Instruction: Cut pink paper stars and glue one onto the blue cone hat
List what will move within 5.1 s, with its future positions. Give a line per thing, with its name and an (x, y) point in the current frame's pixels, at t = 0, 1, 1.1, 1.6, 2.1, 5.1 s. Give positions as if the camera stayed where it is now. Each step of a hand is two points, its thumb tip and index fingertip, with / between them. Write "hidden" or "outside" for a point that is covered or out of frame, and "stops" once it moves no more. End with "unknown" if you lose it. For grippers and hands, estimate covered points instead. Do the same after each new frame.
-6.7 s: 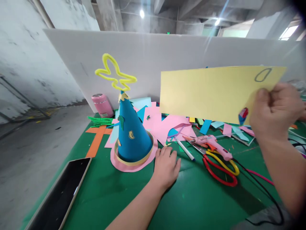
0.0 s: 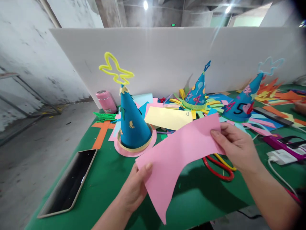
pink paper piece: (175, 153) (150, 168) (150, 169) (151, 169) (152, 169) (156, 159)
red and yellow scissors: (216, 165) (216, 165) (216, 165) (216, 165) (216, 165) (175, 189)
left hand: (154, 158)/(160, 151) (138, 171)/(138, 171) (137, 172)/(138, 172) (138, 173)/(140, 173) (139, 175)/(141, 177) (150, 151)/(155, 150)
right hand: (211, 133)/(209, 131) (225, 158)/(221, 150) (222, 159)/(216, 151) (219, 153)/(217, 153) (224, 142)/(224, 138) (184, 199)/(174, 208)

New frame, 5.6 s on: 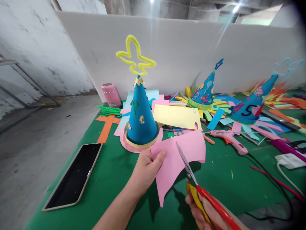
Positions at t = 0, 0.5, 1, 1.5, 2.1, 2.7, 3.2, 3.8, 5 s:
pink paper piece: (173, 157) (175, 161) (175, 160) (171, 159) (169, 156) (172, 152) (177, 155) (175, 155) (165, 148)
red and yellow scissors: (196, 185) (196, 181) (194, 178) (191, 170) (190, 142) (186, 140) (186, 140) (186, 140) (204, 144)
left hand: (167, 151)/(170, 155) (170, 153)/(171, 160) (170, 152)/(173, 155) (167, 149)/(170, 147) (165, 149)/(169, 158) (165, 149)/(172, 150) (166, 150)/(170, 159) (164, 149)/(168, 146) (160, 147)/(159, 140)
right hand: (204, 198)/(187, 205) (196, 189)/(185, 196) (188, 184)/(182, 194) (184, 173)/(185, 183) (190, 146)/(189, 139) (184, 151)/(181, 141) (189, 146)/(183, 138) (189, 159)/(180, 160) (211, 147)/(206, 144)

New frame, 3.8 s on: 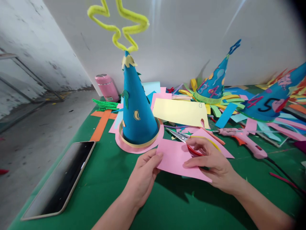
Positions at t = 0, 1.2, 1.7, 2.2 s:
pink paper piece: (178, 159) (165, 151) (168, 149) (174, 145)
red and yellow scissors: (191, 144) (215, 148) (243, 191) (227, 219)
left hand: (164, 152)/(169, 148) (159, 150)/(158, 140) (162, 150)/(163, 143) (174, 143)/(171, 136)
right hand: (195, 164)/(184, 167) (223, 151)/(216, 146) (244, 204)/(226, 192) (214, 207)/(202, 211)

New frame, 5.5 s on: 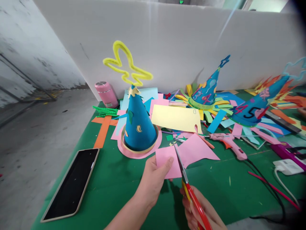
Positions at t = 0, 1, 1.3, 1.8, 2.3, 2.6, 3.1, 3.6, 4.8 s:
pink paper piece: (168, 162) (173, 159) (173, 164) (169, 169) (168, 167) (168, 167) (171, 165) stops
left hand: (175, 158)/(177, 158) (172, 153)/(179, 158) (168, 159)/(175, 165) (165, 162)/(170, 167) (167, 165)/(174, 171) (167, 166)/(175, 175) (171, 168)/(173, 176) (169, 166)/(172, 175) (161, 158)/(169, 166)

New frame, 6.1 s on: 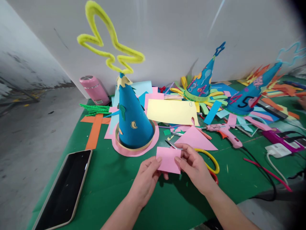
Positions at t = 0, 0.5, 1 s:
pink paper piece: (168, 160) (162, 157) (160, 156)
left hand: (163, 158)/(169, 165) (166, 159)/(166, 166) (163, 158)/(162, 160)
right hand: (176, 157)/(176, 147) (193, 158)/(190, 153) (200, 157)/(196, 154)

